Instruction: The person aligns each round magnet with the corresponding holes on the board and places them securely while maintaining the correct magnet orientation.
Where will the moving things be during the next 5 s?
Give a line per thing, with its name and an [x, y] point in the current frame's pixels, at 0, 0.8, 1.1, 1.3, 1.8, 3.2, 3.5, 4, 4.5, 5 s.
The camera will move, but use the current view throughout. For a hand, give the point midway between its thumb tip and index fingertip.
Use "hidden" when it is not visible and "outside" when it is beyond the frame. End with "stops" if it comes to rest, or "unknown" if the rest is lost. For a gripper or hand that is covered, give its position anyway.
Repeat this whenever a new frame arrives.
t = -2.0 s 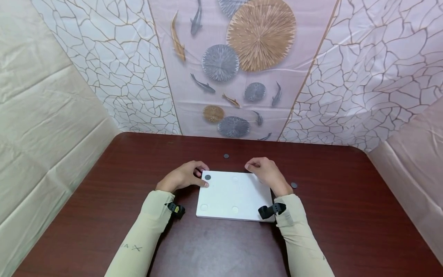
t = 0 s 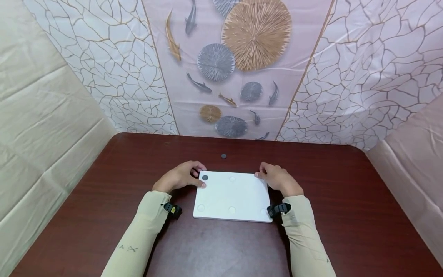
round dark gray magnet: hidden hidden hidden hidden [180, 169] [182, 171] [183, 170] [188, 168] [190, 166] [195, 164]
left hand: [210, 178] [209, 170] [201, 164] [193, 165] [188, 170] [188, 170] [188, 170] [193, 167] [196, 165] [201, 163]

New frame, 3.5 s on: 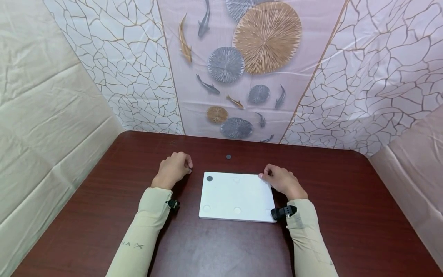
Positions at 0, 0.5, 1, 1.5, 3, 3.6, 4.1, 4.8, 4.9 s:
round dark gray magnet: [189, 169] [194, 168] [197, 166] [201, 163] [213, 175] [219, 175] [223, 176] [230, 170] [231, 170]
left hand: [194, 169] [199, 166] [202, 164] [207, 163] [218, 171] [223, 172] [226, 173] [233, 167] [234, 167]

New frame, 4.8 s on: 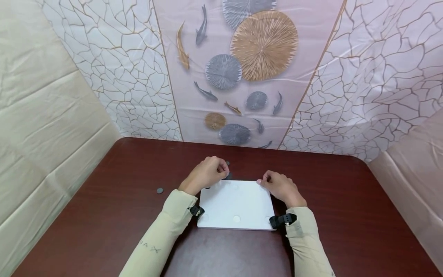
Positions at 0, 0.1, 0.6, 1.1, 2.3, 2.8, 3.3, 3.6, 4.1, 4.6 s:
round dark gray magnet: [228, 176] [230, 176] [235, 181] [235, 187] stops
left hand: [232, 173] [233, 173] [237, 177] [238, 183] [236, 182] [230, 172] [228, 159] [231, 159] [234, 163] [232, 164]

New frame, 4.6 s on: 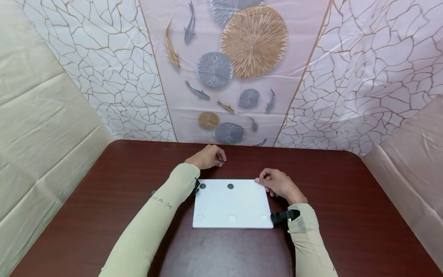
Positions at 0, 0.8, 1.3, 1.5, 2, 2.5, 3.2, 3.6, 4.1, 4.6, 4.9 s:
round dark gray magnet: hidden hidden hidden hidden hidden [288, 190] [287, 190] [282, 186] [276, 184] [271, 185] [267, 184]
left hand: [227, 163] [227, 163] [224, 166] [221, 171] [215, 180] stops
right hand: [262, 179] [262, 180] [271, 179] [277, 178] [292, 184] [292, 189] [291, 190] [285, 185] [280, 182] [276, 182] [274, 183]

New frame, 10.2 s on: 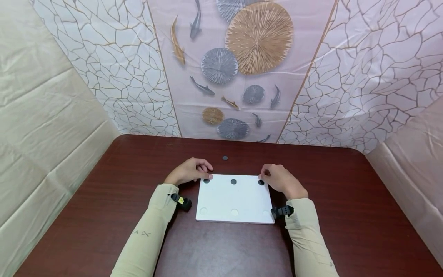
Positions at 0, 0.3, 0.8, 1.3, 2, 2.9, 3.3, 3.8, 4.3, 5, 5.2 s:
round dark gray magnet: [225, 158] [225, 158] [225, 158] [225, 158] [225, 158] [225, 158] [224, 160] [223, 163] [220, 165] [218, 169] [217, 167]
left hand: [217, 174] [217, 173] [217, 173] [217, 173] [223, 152] [238, 160] [234, 167] [228, 164] [226, 165] [223, 169] [222, 168]

